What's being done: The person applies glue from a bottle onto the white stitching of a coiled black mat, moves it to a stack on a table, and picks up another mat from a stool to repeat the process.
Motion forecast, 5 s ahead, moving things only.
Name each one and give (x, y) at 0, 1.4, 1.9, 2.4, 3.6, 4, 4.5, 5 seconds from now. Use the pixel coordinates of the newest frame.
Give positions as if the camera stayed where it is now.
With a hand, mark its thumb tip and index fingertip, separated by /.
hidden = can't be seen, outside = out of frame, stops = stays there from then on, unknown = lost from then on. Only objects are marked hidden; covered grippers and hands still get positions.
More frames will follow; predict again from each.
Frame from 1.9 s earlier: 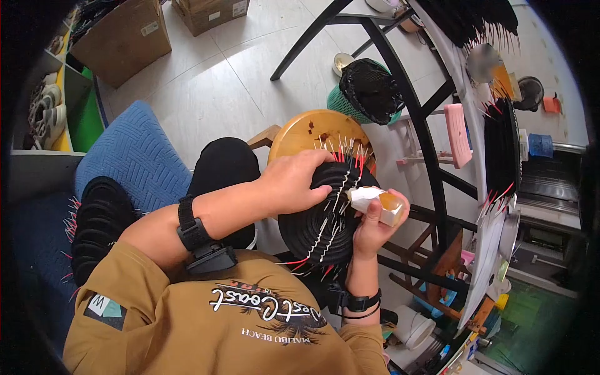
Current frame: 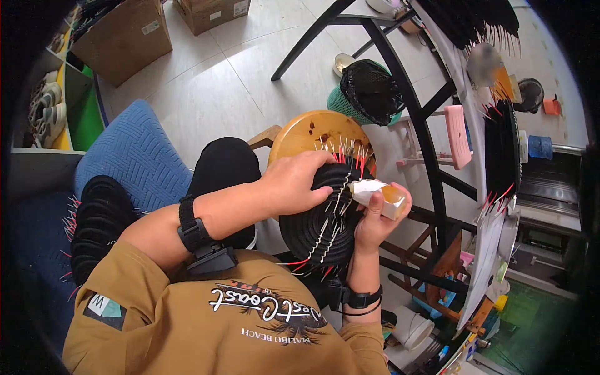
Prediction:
glue bottle wrapped in white paper: (380, 198) (375, 195) (377, 187) (376, 188) (376, 189) (378, 189) (402, 201) (481, 281)
right hand: (377, 193)/(396, 185) (366, 191)/(387, 184) (374, 181)/(394, 173) (372, 182)/(392, 175) (373, 183)/(392, 177) (379, 182)/(394, 175) (419, 200)/(408, 185) (486, 302)/(493, 277)

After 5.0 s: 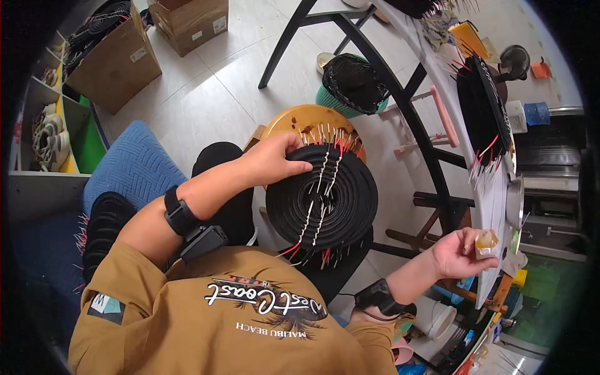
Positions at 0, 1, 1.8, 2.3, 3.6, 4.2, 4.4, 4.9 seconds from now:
glue bottle wrapped in white paper: (486, 245) (505, 314) (491, 303) (484, 292) (396, 189) (382, 175) stops
left hand: (307, 167)/(299, 155) (312, 171)/(299, 147) (296, 185)/(296, 184) (329, 159)/(333, 145) (307, 178)/(320, 149) (305, 184)/(317, 155) stops
right hand: (496, 267)/(498, 239) (506, 334)/(512, 322) (493, 319)/(500, 297) (489, 309)/(496, 287) (400, 184)/(410, 177) (382, 167)/(398, 162) (380, 166)/(398, 162) unknown

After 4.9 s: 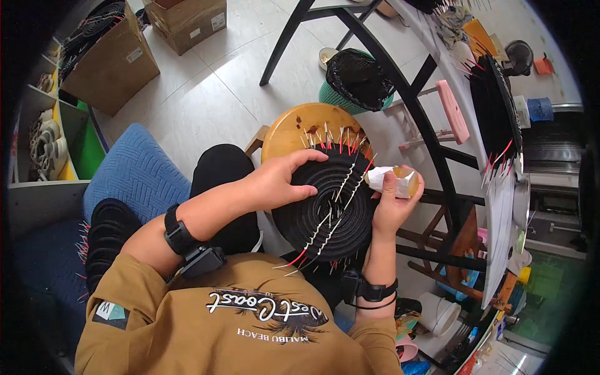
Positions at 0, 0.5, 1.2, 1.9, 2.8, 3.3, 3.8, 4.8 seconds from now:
glue bottle wrapped in white paper: (390, 180) (388, 180) (391, 186) (388, 189) (388, 190) (391, 190) (388, 190) (387, 195)

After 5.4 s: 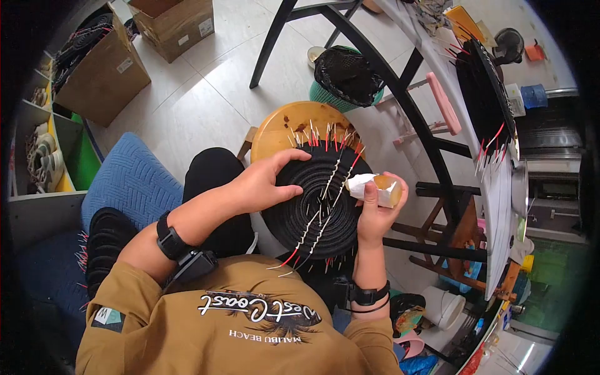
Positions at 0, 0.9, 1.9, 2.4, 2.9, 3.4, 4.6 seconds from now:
right hand: (368, 183)/(390, 175) (368, 184)/(390, 176) (371, 185)/(391, 177) (377, 190)/(394, 180) (361, 191)/(385, 181) (365, 194)/(388, 185) (356, 187)/(379, 174)

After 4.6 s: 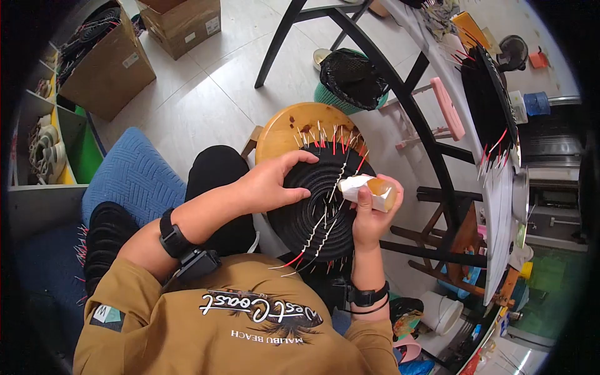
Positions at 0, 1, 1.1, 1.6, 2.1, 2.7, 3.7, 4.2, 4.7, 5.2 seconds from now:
right hand: (361, 188)/(383, 177) (354, 188)/(378, 177) (355, 189)/(379, 177) (366, 187)/(386, 177) (361, 181)/(384, 171) (361, 182)/(385, 172) (373, 178)/(391, 170) (365, 177)/(386, 167) stops

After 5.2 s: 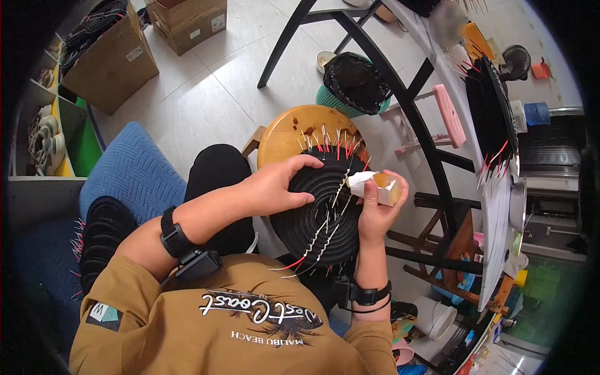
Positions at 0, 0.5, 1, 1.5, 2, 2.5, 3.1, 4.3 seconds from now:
right hand: (368, 181)/(390, 172) (367, 180)/(389, 171) (359, 178)/(383, 167) (366, 182)/(388, 173) (374, 177)/(391, 168) (388, 174)/(395, 166) (372, 172)/(393, 165) (366, 173)/(389, 164)

